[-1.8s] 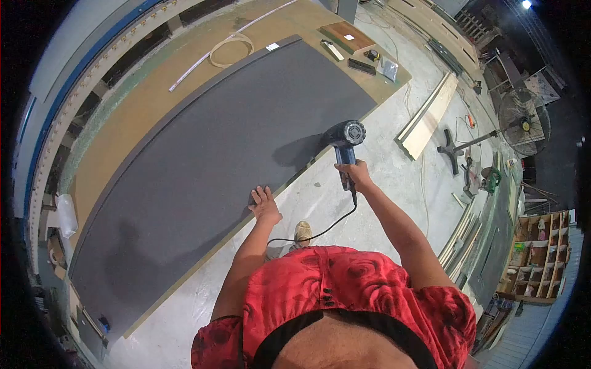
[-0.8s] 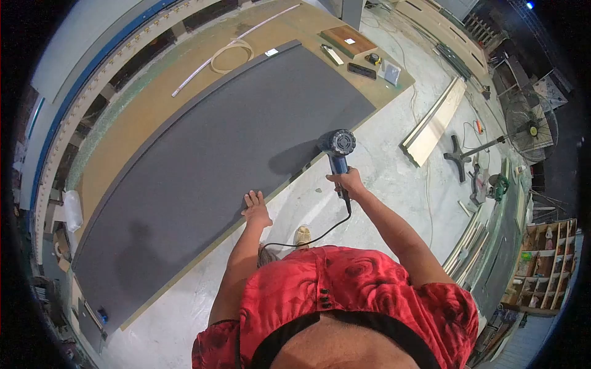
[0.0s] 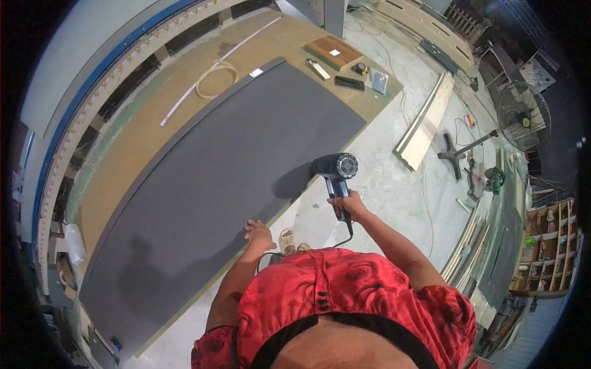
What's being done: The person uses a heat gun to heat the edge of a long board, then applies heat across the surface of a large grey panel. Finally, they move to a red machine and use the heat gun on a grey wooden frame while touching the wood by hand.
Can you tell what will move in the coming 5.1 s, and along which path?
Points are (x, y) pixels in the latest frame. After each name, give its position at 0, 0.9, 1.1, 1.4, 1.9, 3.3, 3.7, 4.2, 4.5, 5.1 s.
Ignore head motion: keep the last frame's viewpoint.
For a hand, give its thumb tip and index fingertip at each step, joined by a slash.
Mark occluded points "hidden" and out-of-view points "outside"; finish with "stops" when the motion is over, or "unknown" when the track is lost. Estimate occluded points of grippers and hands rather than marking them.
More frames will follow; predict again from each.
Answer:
blue corded heat gun: (335, 177) (376, 130) (380, 123) (379, 121) (376, 121) (346, 87) (345, 92) (335, 79) (316, 68) (310, 69)
left hand: (274, 247)/(256, 220) (331, 190)/(322, 180) (381, 156)/(369, 157) (393, 145)/(379, 149) (396, 139)/(380, 142) (360, 102)/(353, 106) (358, 105)/(351, 110) (308, 129)/(289, 125) (296, 152)/(279, 133) (297, 162)/(280, 134)
right hand: (329, 200)/(337, 198) (370, 147)/(374, 149) (374, 136)/(378, 140) (374, 135)/(378, 140) (369, 138)/(373, 141) (342, 103)/(346, 105) (341, 109)/(344, 111) (332, 94)/(337, 97) (313, 82)/(319, 84) (307, 82)/(312, 84)

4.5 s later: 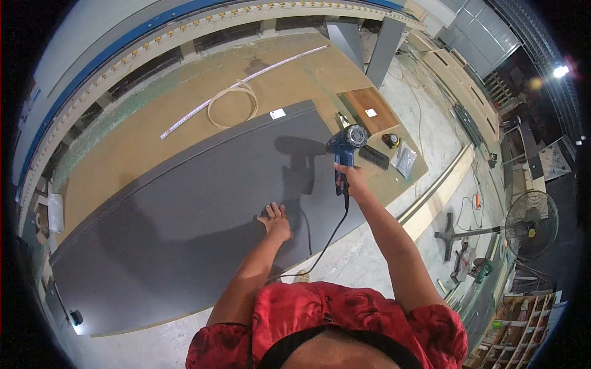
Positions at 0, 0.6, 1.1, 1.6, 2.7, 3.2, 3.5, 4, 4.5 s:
blue corded heat gun: (345, 149) (338, 146) (323, 122) (309, 111) (270, 107) (261, 114) (272, 130) (289, 163) (291, 164)
left hand: (291, 233)/(281, 204) (289, 244)/(281, 206) (287, 243)/(279, 205) (286, 242)/(280, 205) (286, 241)/(279, 205) (285, 243)/(280, 205) (286, 242)/(280, 204) (288, 191)/(293, 195) (300, 183)/(298, 187)
right hand: (336, 167)/(342, 169) (330, 162)/(335, 166) (314, 135)/(319, 139) (303, 123)/(307, 127) (266, 122)/(272, 126) (258, 131)/(265, 135) (269, 147)/(277, 150) (287, 185)/(293, 186) (288, 186)/(291, 190)

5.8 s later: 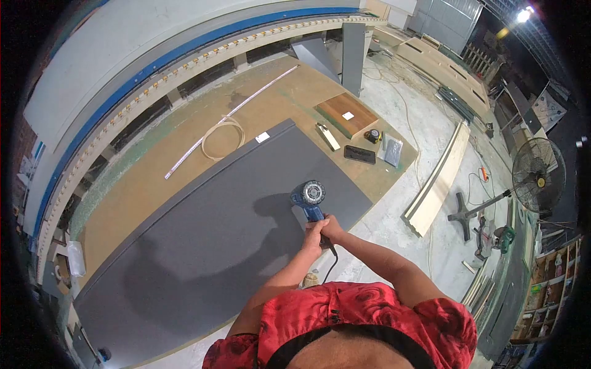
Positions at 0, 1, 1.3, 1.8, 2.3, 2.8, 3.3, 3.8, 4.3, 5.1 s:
blue corded heat gun: (310, 203) (343, 229) (345, 230) (343, 234) (331, 231) (258, 234) (214, 250) (213, 263) (214, 266) (224, 268)
left hand: (326, 221)/(325, 219) (358, 253)/(353, 248) (360, 251)/(357, 251) (356, 255)/(353, 253) (344, 256)/(342, 251) (275, 253)/(278, 248) (230, 267)/(236, 260) (211, 293)/(213, 284) (219, 301)/(221, 295) (243, 293)/(239, 285)
right hand: (308, 225)/(313, 223) (338, 250)/(343, 249) (338, 251)/(342, 249) (337, 253)/(341, 251) (326, 254)/(330, 251) (261, 255)/(266, 250) (221, 272)/(224, 271) (217, 278)/(223, 276) (223, 282)/(227, 282) (231, 284)/(235, 282)

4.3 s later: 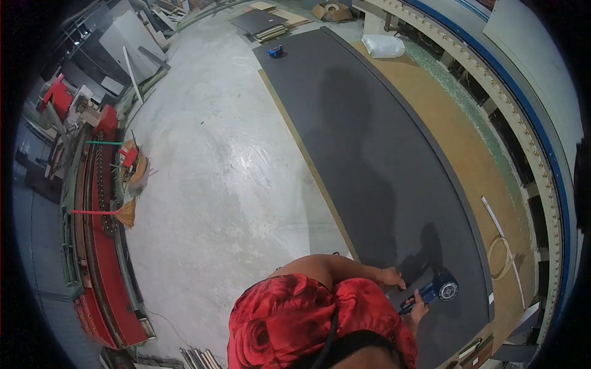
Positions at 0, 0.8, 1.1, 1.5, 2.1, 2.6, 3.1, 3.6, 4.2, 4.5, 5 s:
blue corded heat gun: (435, 288) (432, 299) (433, 298) (433, 292) (415, 248) (372, 253) (359, 249) (356, 248) (360, 234) (371, 211) (378, 151)
left hand: (403, 288)/(402, 284) (395, 298)/(401, 292) (389, 298)/(389, 295) (386, 285)/(388, 283) (361, 243)/(360, 238) (322, 264)/(330, 268) (325, 244)/(336, 243) (282, 228)/(287, 231) (281, 189)/(284, 191) (283, 177)/(289, 182) (361, 155)/(359, 169)
right hand: (417, 291)/(417, 295) (415, 300)/(416, 304) (415, 301)/(416, 305) (415, 296)/(416, 299) (397, 249)/(396, 253) (349, 252)/(347, 258) (338, 251)/(340, 255) (339, 247)/(339, 254) (345, 230)/(342, 237) (354, 206)/(352, 213) (359, 149)/(358, 157)

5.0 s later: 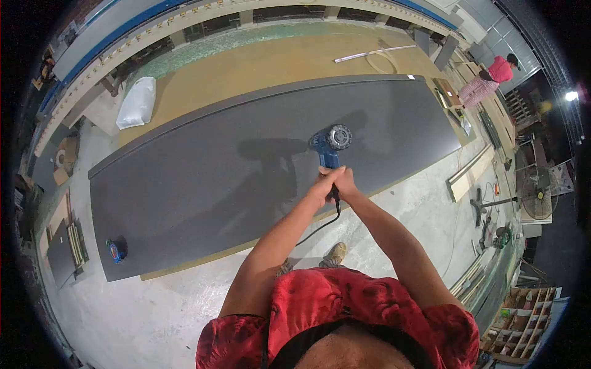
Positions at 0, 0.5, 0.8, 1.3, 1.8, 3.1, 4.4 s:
blue corded heat gun: (330, 148) (323, 150) (320, 152) (310, 163) (324, 203) (329, 209) (295, 236)
left hand: (342, 166)/(339, 173) (334, 172)/(334, 177) (328, 174)/(331, 179) (322, 187)/(322, 186) (339, 231)/(336, 223) (336, 234)/(335, 229) (309, 262)/(314, 258)
right hand: (323, 168)/(326, 172) (315, 171)/(320, 176) (311, 175)/(319, 177) (309, 183)/(310, 184) (324, 227)/(325, 225) (318, 229)/(323, 227) (295, 258)/(300, 255)

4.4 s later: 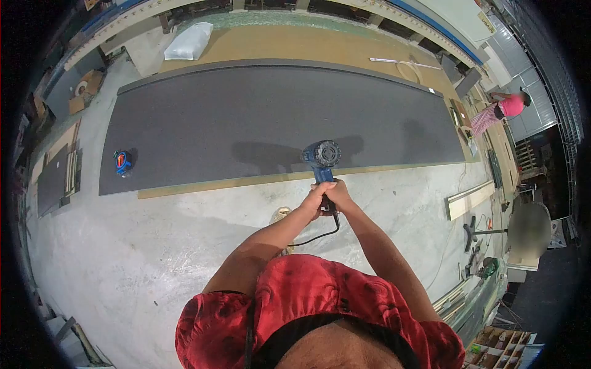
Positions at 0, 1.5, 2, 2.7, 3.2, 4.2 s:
blue corded heat gun: (322, 161) (261, 102) (254, 101) (252, 102) (250, 103) (260, 136)
left hand: (333, 183)/(334, 188) (258, 119)/(263, 127) (250, 117)/(255, 126) (247, 117)/(254, 125) (245, 118)/(251, 125) (255, 163)/(261, 165)
right hand: (315, 185)/(320, 187) (251, 124)/(259, 129) (248, 122)/(254, 126) (244, 123)/(254, 127) (243, 124)/(252, 129) (239, 150)/(249, 156)

